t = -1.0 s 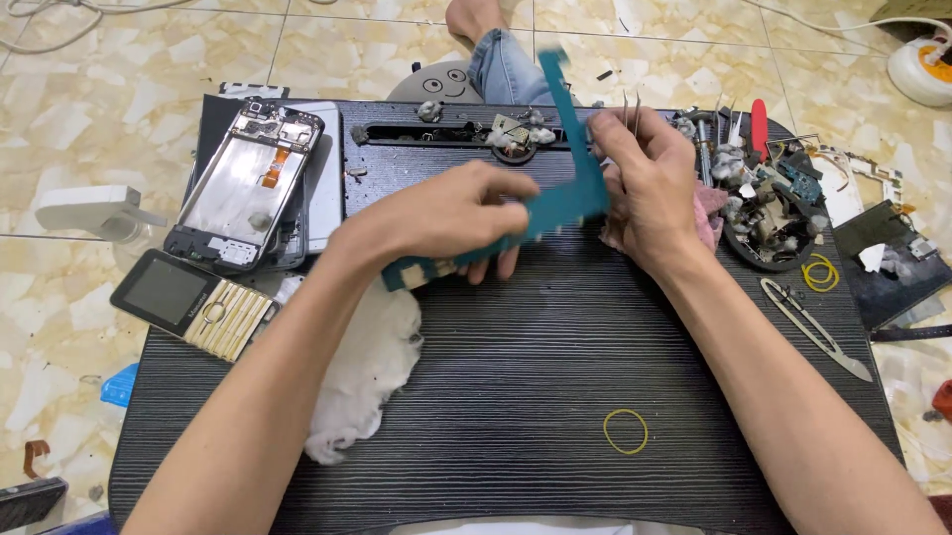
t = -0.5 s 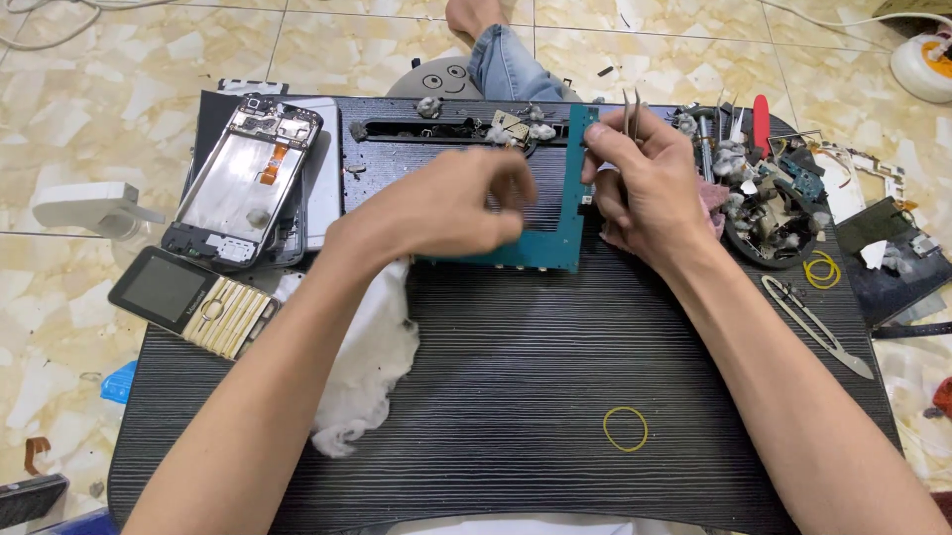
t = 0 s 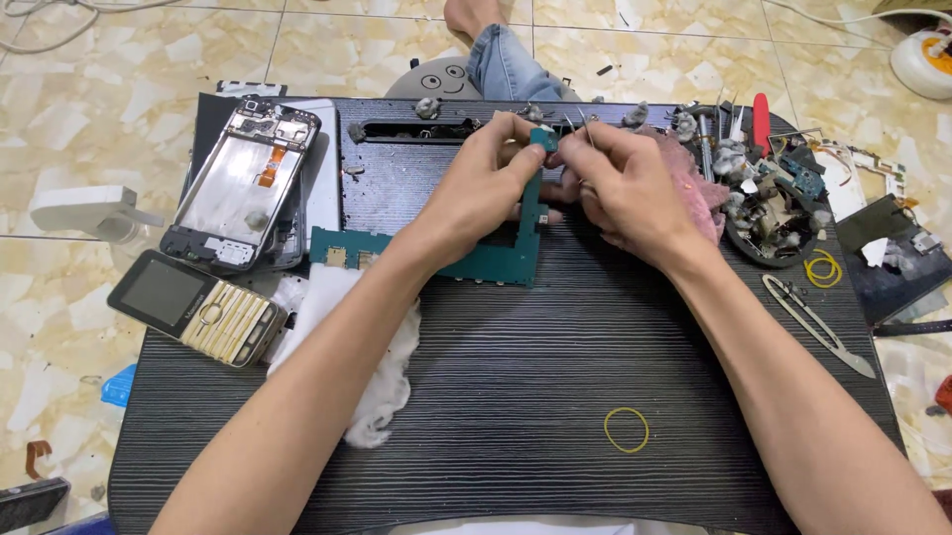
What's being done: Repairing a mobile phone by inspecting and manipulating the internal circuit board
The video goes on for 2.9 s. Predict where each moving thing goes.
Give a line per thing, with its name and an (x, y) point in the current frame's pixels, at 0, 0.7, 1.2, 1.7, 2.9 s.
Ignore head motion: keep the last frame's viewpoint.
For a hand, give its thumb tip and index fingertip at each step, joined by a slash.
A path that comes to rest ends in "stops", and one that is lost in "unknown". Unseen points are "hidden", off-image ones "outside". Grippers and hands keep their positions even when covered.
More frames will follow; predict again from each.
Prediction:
metal tweezers: (582, 131) (565, 150) stops
left hand: (543, 145)/(557, 141) (576, 163)/(564, 171) (566, 165)/(559, 169) (555, 166)/(559, 173) (561, 158)/(530, 173)
right hand: (562, 137)/(559, 163) (571, 146)/(553, 170) (574, 161)/(549, 172) (571, 163)/(547, 175) (569, 160)/(574, 195)

